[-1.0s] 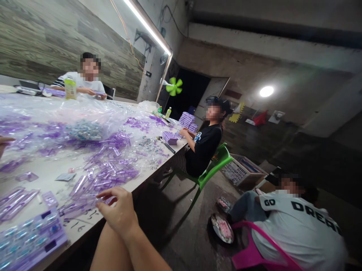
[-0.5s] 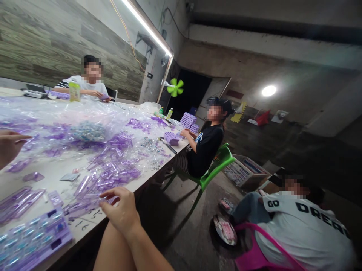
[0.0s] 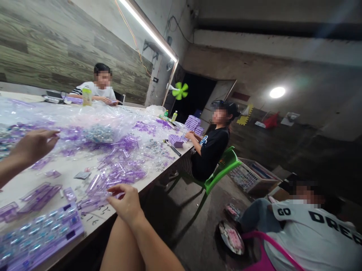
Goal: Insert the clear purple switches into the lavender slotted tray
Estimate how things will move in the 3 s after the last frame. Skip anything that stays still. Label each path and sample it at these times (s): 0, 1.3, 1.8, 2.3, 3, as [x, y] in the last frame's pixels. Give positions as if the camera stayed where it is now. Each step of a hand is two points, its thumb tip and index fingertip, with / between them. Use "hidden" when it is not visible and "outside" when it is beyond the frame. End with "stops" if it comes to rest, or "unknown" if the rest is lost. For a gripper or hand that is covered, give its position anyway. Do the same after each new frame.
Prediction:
clear purple switch: [106, 193] [112, 188] [95, 201] [88, 207] [88, 203]
right hand: [107, 198]/[105, 190] [113, 192]/[113, 184] [109, 196]/[98, 196] [91, 205]/[93, 202] [91, 212]/[91, 202]

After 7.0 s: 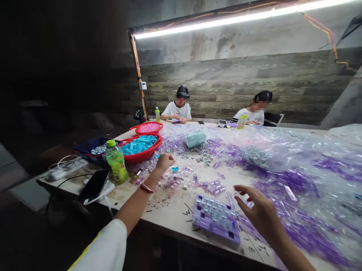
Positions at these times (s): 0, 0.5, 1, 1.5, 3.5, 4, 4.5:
clear purple switch: [238, 194] [238, 195] [248, 196] [288, 192] [223, 219] [223, 215] [218, 206]
right hand: [239, 196]/[236, 189] [238, 198]/[234, 192] [250, 197]/[245, 190] [285, 201]/[281, 194] [225, 229]/[226, 225] [224, 223]/[225, 221] [220, 215]/[218, 208]

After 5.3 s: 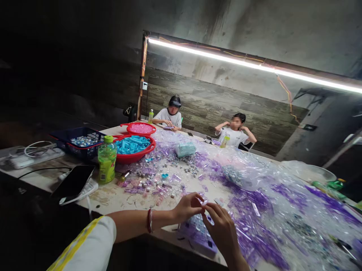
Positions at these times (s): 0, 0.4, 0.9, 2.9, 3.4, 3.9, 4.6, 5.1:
clear purple switch: [204, 205] [203, 204] [206, 205] hidden hidden hidden [249, 220] [246, 215]
left hand: [207, 212]/[204, 204] [207, 215]/[206, 206] [206, 212]/[205, 201] [173, 166]/[171, 164] [171, 166]/[167, 165] [167, 167]/[166, 164] [163, 157]/[163, 154] [165, 164]/[166, 162]

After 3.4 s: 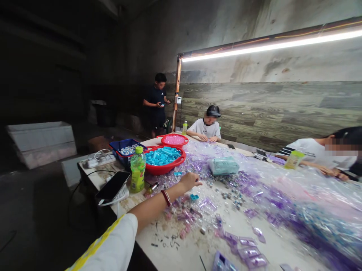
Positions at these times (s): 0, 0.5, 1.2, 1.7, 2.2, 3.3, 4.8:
left hand: [202, 184]/[197, 183] [196, 185]/[195, 182] [191, 173]/[192, 168] [194, 182]/[196, 179] [185, 181]/[190, 181] [205, 185]/[203, 182] outside

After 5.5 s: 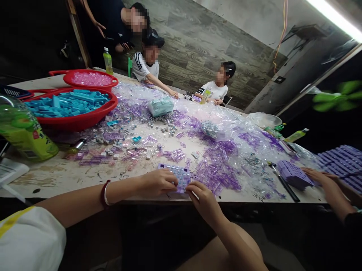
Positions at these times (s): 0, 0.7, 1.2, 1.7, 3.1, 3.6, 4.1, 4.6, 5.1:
clear purple switch: [194, 193] [194, 189] [194, 193] [260, 176] [256, 182] [232, 157] [196, 157] [195, 156] [189, 176]
left hand: [173, 190]/[175, 193] [174, 187]/[176, 192] [173, 187]/[176, 192] [174, 188]/[176, 192] [170, 157]/[175, 154] [179, 158]/[179, 145] [199, 160]/[195, 148] [190, 160]/[189, 154] [189, 179]/[187, 174]
right hand: [189, 190]/[183, 191] [190, 187]/[187, 188] [189, 189]/[184, 187] [277, 176]/[265, 169] [254, 183]/[254, 179] [230, 164]/[229, 162] [195, 159]/[193, 155] [195, 162]/[195, 153] [189, 180]/[187, 175]

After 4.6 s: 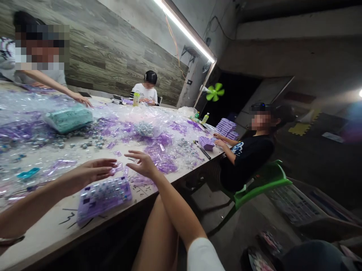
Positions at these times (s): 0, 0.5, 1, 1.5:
clear purple switch: [127, 160] [119, 182] [127, 192] [131, 192]
left hand: [117, 167]/[120, 161] [116, 186]/[118, 182] [124, 198]/[125, 193] [124, 199]/[124, 193]
right hand: [128, 166]/[125, 157] [121, 186]/[116, 183] [130, 192]/[125, 192] [134, 192]/[132, 192]

